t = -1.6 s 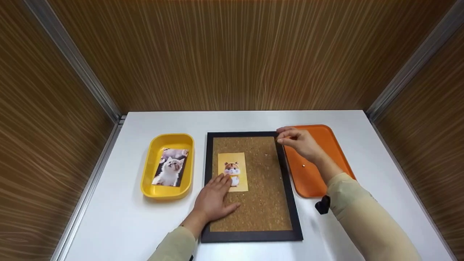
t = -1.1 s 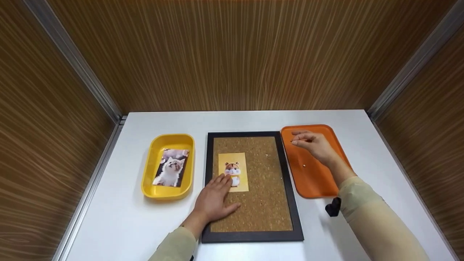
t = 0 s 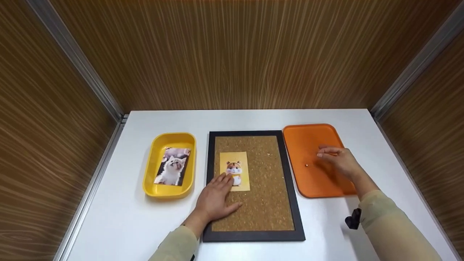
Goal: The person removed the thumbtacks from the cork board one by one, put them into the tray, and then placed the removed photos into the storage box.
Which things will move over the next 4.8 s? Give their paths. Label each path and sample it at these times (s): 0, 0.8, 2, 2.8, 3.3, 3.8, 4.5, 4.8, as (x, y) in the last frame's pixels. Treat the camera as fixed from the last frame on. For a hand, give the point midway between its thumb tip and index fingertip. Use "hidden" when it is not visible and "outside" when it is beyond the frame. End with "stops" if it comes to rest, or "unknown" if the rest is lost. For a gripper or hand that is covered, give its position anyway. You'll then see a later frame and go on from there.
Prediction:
small metal thumbtack: (318, 154) (322, 162) (319, 166) stops
right hand: (321, 152) (327, 158) (324, 163) (326, 152) (311, 135) (291, 134) (266, 139) (260, 143)

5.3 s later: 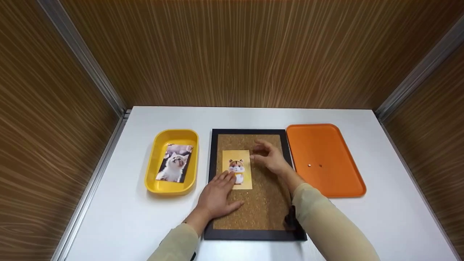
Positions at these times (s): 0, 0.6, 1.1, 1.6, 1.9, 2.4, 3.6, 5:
right hand: (258, 146) (255, 150) (254, 152) (253, 151) (252, 151) (252, 150) (251, 155) (252, 168)

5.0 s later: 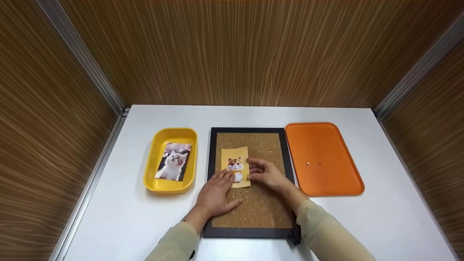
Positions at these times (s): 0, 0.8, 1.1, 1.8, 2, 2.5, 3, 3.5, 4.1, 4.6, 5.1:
yellow hamster photo: (236, 167) (236, 167) (236, 167) (237, 164) (237, 164) (237, 163) (236, 164) (236, 162) (235, 159) (226, 154) (216, 149)
right hand: (251, 166) (251, 168) (251, 168) (253, 166) (252, 166) (253, 165) (252, 166) (252, 163) (250, 161) (243, 156) (233, 152)

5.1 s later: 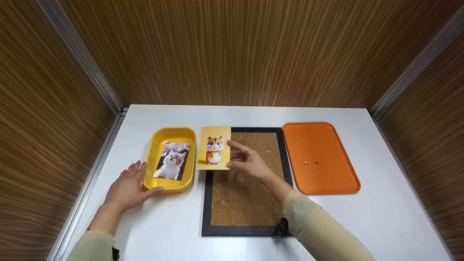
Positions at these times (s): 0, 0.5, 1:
yellow hamster photo: (215, 148) (207, 143) (200, 141)
right hand: (231, 151) (224, 147) (217, 144)

